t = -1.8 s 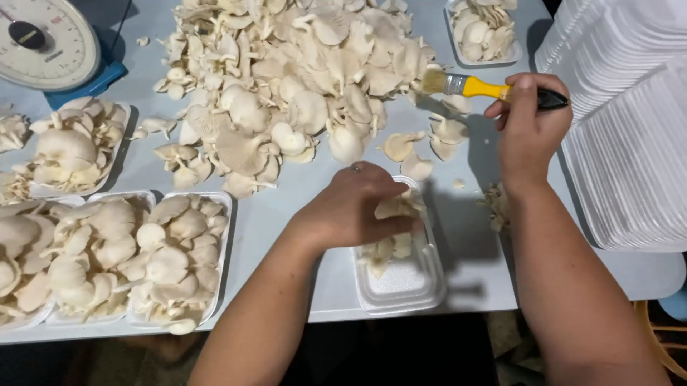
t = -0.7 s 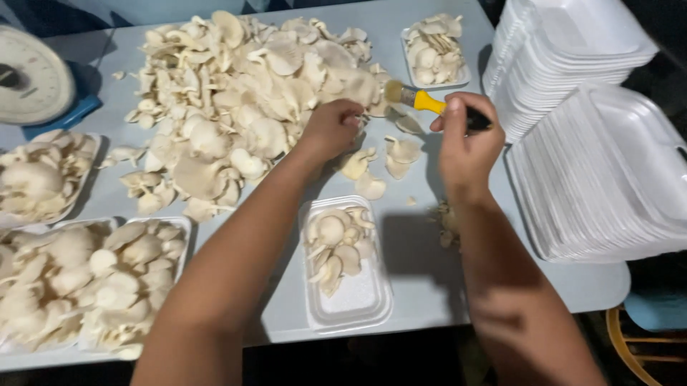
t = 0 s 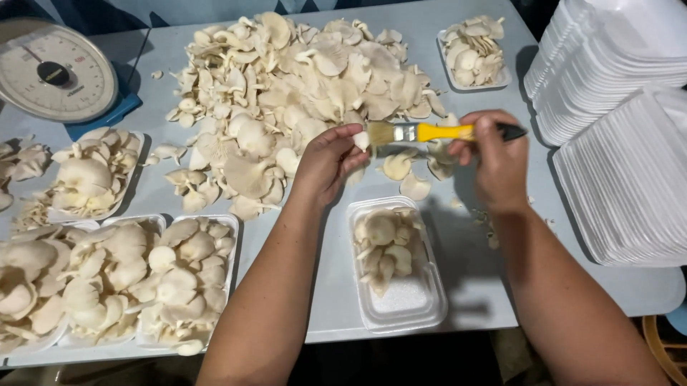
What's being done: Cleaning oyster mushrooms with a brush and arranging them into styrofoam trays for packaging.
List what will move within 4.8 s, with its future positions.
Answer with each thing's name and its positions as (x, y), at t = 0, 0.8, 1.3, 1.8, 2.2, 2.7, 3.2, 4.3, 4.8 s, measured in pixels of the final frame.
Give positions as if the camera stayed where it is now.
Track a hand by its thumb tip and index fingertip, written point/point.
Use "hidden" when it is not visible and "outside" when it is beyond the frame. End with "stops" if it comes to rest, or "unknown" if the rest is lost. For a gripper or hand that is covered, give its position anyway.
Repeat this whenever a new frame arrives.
yellow and black paintbrush: (438, 132) (420, 146) (426, 139) (442, 136) (445, 134) (443, 137) (445, 136) (431, 138) (448, 146)
tiny oyster mushroom: (361, 139) (352, 140) (363, 144) (402, 155) (412, 156) (414, 157) (409, 155) (414, 157) (422, 155)
left hand: (352, 144)/(359, 129) (346, 140)/(346, 131) (358, 146)/(357, 133) (407, 160)/(404, 146) (411, 163)/(410, 149) (411, 165)/(413, 153) (407, 164)/(406, 152) (418, 158)/(424, 146) (421, 159)/(428, 152)
right hand: (483, 117)/(463, 122) (452, 146)/(436, 146) (447, 147)/(440, 143) (414, 162)/(412, 156) (423, 156)/(422, 154) (424, 159)/(423, 158) (430, 154)/(424, 156) (427, 152)/(428, 151) (434, 150)/(438, 155)

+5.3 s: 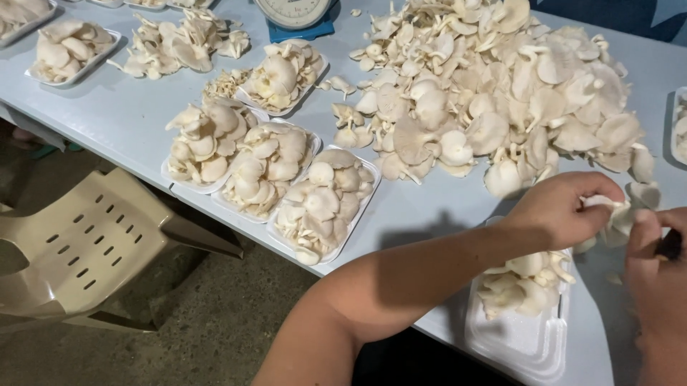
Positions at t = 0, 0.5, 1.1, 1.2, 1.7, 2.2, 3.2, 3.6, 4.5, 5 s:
yellow and black paintbrush: (671, 242) (673, 200) (672, 197) (647, 239) outside (685, 196) outside (686, 203) (681, 205) outside
tiny oyster mushroom: (603, 202) (612, 216) (604, 205) (603, 205) (612, 211) (609, 205) (614, 208) (618, 203) (624, 210) (596, 191)
left hand: (607, 208)/(623, 203) (619, 201)/(620, 219) (613, 215)/(623, 215) (614, 211)/(624, 214) (603, 219)/(624, 198) (606, 212)/(617, 203) (604, 209)/(615, 198) (608, 203)/(615, 194) (624, 218)/(622, 207) (598, 198)/(599, 180)
right hand: (649, 212)/(646, 228) (625, 214)/(622, 200) (631, 220)/(625, 205) (630, 217)/(625, 204) (635, 215)/(635, 207) (612, 212)/(631, 202) (634, 209)/(635, 210) (642, 214)/(640, 210) (654, 218)/(640, 215) outside/(672, 217)

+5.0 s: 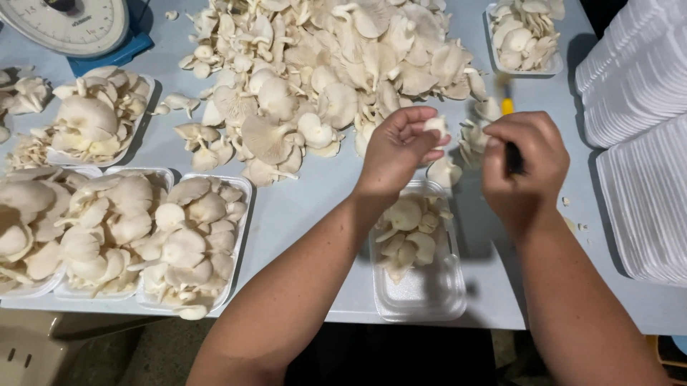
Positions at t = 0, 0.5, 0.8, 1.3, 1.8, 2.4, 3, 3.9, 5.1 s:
yellow and black paintbrush: (508, 107) (472, 125) (467, 121) (484, 113) (485, 117) (536, 93) (485, 120) (500, 113) (483, 105)
tiny oyster mushroom: (436, 127) (394, 110) (398, 114) (446, 131) (460, 139) (451, 143) (459, 139) (453, 142) hidden
left hand: (438, 132)/(436, 115) (391, 120)/(400, 102) (393, 117)/(400, 103) (443, 130)/(450, 118) (456, 143)/(465, 130) (448, 140)/(458, 134) (455, 141)/(458, 134) (446, 145)/(454, 138) (370, 110)/(385, 103)
right hand: (503, 138)/(488, 132) (520, 133)/(504, 131) (503, 138)/(488, 138) (472, 137)/(468, 130) (474, 138)/(467, 140) (515, 119)/(505, 110) (473, 137)/(468, 140) (480, 136)/(479, 139) (477, 130)/(471, 115)

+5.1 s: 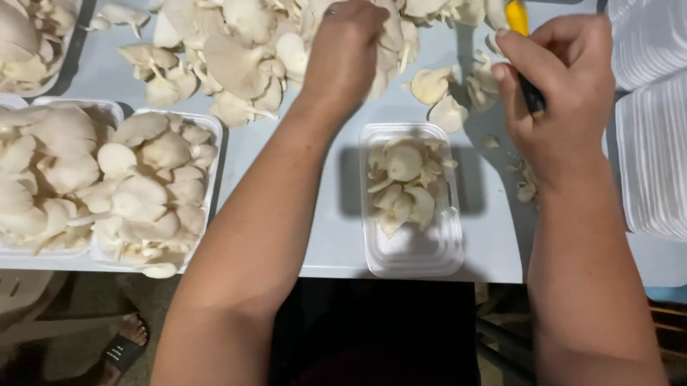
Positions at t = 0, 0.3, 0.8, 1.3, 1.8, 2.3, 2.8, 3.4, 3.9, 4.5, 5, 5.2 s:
yellow and black paintbrush: (517, 21) (479, 38) (498, 35) (564, 9) outside (536, 27) (468, 59) (526, 37) (541, 33) (508, 53) (563, 21) (562, 21)
round-capped oyster mushroom: (485, 73) (485, 73) (485, 73) (485, 73) (497, 76) (408, 39) (381, 58) (410, 31) (404, 23) (391, 43) (437, 102) (431, 120)
left hand: (367, 32)/(386, 23) (358, 49)/(381, 15) (335, 16)/outside outside (475, 67)/(503, 67) (409, 26)/(416, 36) (382, 48)/(390, 49) (380, 39)/(396, 26) (381, 37)/(390, 26) (379, 61)/(394, 35) (392, 95)/(428, 106) (450, 147)/(441, 178)
right hand: (506, 57)/(499, 36) (497, 66)/(489, 51) (524, 50)/(514, 40) (582, 32)/(576, 16) (653, 16)/outside (616, 25)/(574, 21) (515, 54)/(494, 55) (571, 33)/(551, 41) (605, 38)/(575, 42) (572, 53)/(546, 52) (592, 37)/(577, 30) (588, 37)/(572, 30)

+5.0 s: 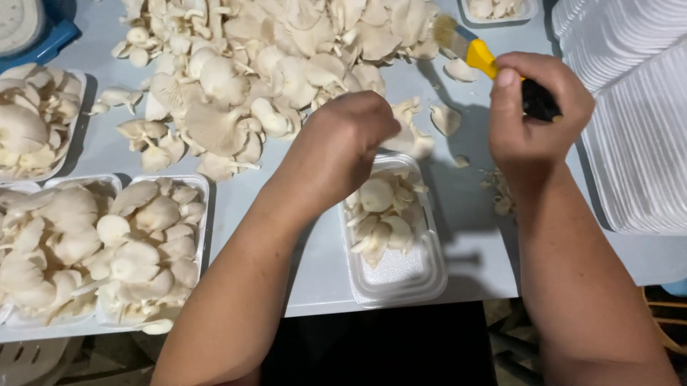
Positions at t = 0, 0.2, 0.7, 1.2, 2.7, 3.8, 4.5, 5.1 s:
yellow and black paintbrush: (484, 60) (482, 60) (539, 29) (563, 30) (461, 89) (466, 72) (492, 64) (526, 47)
round-capped oyster mushroom: (397, 137) (395, 155) (392, 192) (392, 192) (392, 192) (392, 192) (392, 192) hidden
fan-shaped oyster mushroom: (445, 119) (445, 119) (445, 119) (451, 60) (375, 88) (364, 81) (375, 85) (392, 187)
left hand: (348, 142)/(379, 148) (409, 180)/(404, 210) (413, 123)/(448, 125) (447, 66)/(443, 60) (361, 88)/(364, 92) (345, 80)/(349, 89) (359, 92)/(365, 91) (396, 152)/(402, 159)
right hand: (511, 71)/(499, 65) (507, 72)/(494, 66) (551, 50)/(543, 42) (594, 38)/(576, 32) (510, 69)/(491, 74) (519, 58)/(498, 62) (532, 54)/(518, 60) (566, 43)/(549, 43)

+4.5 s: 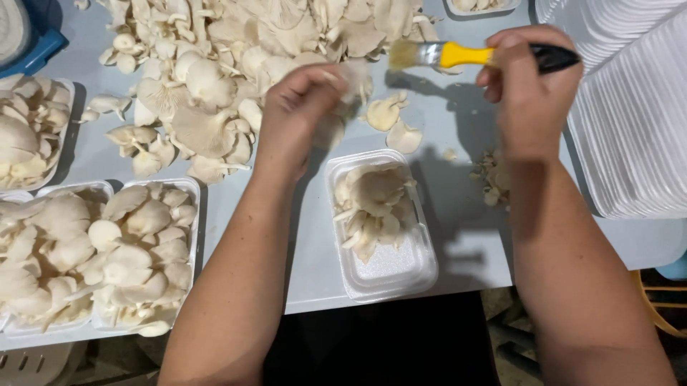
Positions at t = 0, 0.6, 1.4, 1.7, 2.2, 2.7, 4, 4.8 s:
yellow and black paintbrush: (467, 56) (498, 37) outside outside (454, 55) (437, 71) (420, 105) (416, 102)
fan-shaped oyster mushroom: (353, 81) (375, 181) hidden hidden hidden hidden hidden hidden
cream oyster mushroom: (446, 62) (446, 62) (415, 52) (402, 48) (359, 75) (349, 83) (359, 93) (354, 94)
left hand: (338, 89)/(343, 88) (376, 147)/(382, 153) (447, 62)/(444, 69) (410, 45)/(415, 26) (346, 103)/(358, 55) (355, 99)/(347, 51) (358, 107)/(356, 58) (352, 111)/(352, 60)
right hand: (505, 44)/(492, 51) (537, 31)/(521, 32) (601, 10)/outside (579, 13)/(572, 1) (494, 40)/(480, 38) (471, 58)/(459, 56) (443, 100)/(423, 121) (440, 102)/(417, 116)

